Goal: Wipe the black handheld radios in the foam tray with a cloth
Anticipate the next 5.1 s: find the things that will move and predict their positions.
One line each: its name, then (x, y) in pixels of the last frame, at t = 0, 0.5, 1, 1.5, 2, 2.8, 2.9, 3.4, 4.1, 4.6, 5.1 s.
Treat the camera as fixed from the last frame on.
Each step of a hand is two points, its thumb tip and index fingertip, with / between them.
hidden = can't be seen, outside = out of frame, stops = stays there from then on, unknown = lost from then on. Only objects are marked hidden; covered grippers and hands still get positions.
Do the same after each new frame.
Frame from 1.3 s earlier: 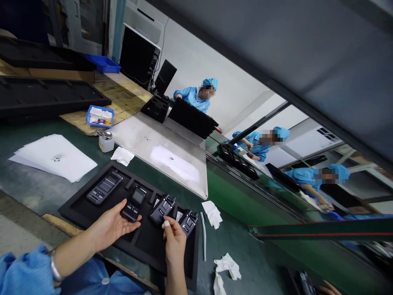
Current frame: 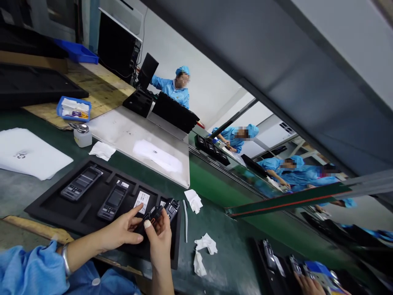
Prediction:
black handheld radio: (155, 214) (141, 205) stops
black handheld radio: (171, 211) (171, 211) (168, 212) (169, 226) (139, 246) (134, 242) (139, 229) (166, 214) stops
left hand: (145, 236)/(147, 203) (115, 224)/(124, 213) (111, 236)/(124, 228) (130, 211)/(136, 204) (139, 200)/(153, 201) (134, 286)/(145, 214) (133, 260)/(144, 197) (106, 214)/(112, 200) (110, 217)/(116, 211) unknown
right hand: (149, 220)/(160, 206) (137, 198)/(152, 190) (161, 214)/(178, 210) (179, 232)/(167, 217) unknown

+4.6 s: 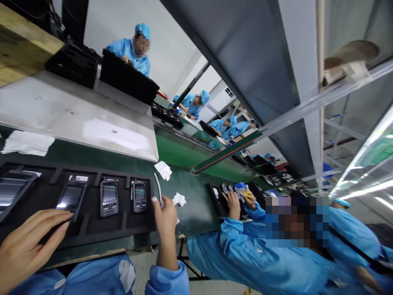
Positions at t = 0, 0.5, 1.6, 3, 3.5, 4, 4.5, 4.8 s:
small white cloth: (177, 220) (175, 218) (141, 183) (144, 186) (144, 203) (137, 205) (124, 184) (115, 186)
right hand: (159, 200)/(164, 199) (179, 220)/(178, 216) (150, 188)/(142, 187) (151, 185)/(144, 185) (152, 198)/(143, 197) (147, 202)/(136, 204) (133, 186)/(122, 184) (123, 190)/(112, 190)

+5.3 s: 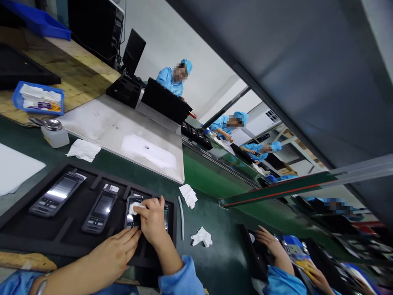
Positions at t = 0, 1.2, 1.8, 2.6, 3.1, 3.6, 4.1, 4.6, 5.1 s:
small white cloth: (134, 208) (140, 201) (136, 208) (113, 199) (107, 190) (92, 215) (97, 221) (93, 218) (102, 193)
left hand: (124, 259)/(140, 242) (134, 267)/(139, 244) (135, 266)/(139, 243) (94, 256)/(108, 234) (95, 254)/(107, 233) (95, 256)/(106, 233) (97, 256)/(104, 234) stops
right hand: (141, 211)/(132, 209) (148, 202)/(138, 201) (143, 207)/(132, 209) (125, 201)/(114, 200) (110, 198)/(98, 195) (106, 208)/(91, 208) (114, 213)/(100, 211) (103, 220)/(90, 221) (111, 192)/(99, 193)

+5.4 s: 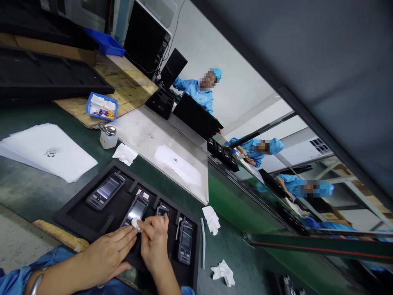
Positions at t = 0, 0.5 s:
small white cloth: (136, 224) (122, 184)
left hand: (133, 260)/(140, 238) (99, 226)/(103, 208)
right hand: (149, 225)/(137, 219) (131, 186)/(121, 183)

